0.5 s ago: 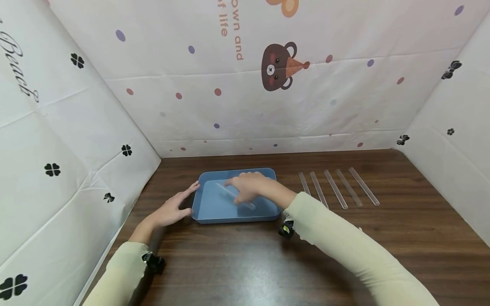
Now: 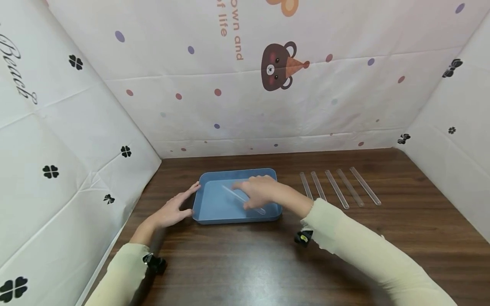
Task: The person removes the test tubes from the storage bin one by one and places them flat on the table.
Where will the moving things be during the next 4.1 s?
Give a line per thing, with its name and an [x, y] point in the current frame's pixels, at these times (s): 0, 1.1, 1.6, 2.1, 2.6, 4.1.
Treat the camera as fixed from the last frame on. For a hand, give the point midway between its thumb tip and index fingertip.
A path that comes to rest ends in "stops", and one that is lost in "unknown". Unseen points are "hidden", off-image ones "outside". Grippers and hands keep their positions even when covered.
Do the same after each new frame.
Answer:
clear test tube: [243, 200] [279, 206] [295, 202] [310, 193] [328, 186] [373, 172]
right hand: [237, 199] [276, 204] [293, 202] [310, 193] [327, 185] [373, 166]

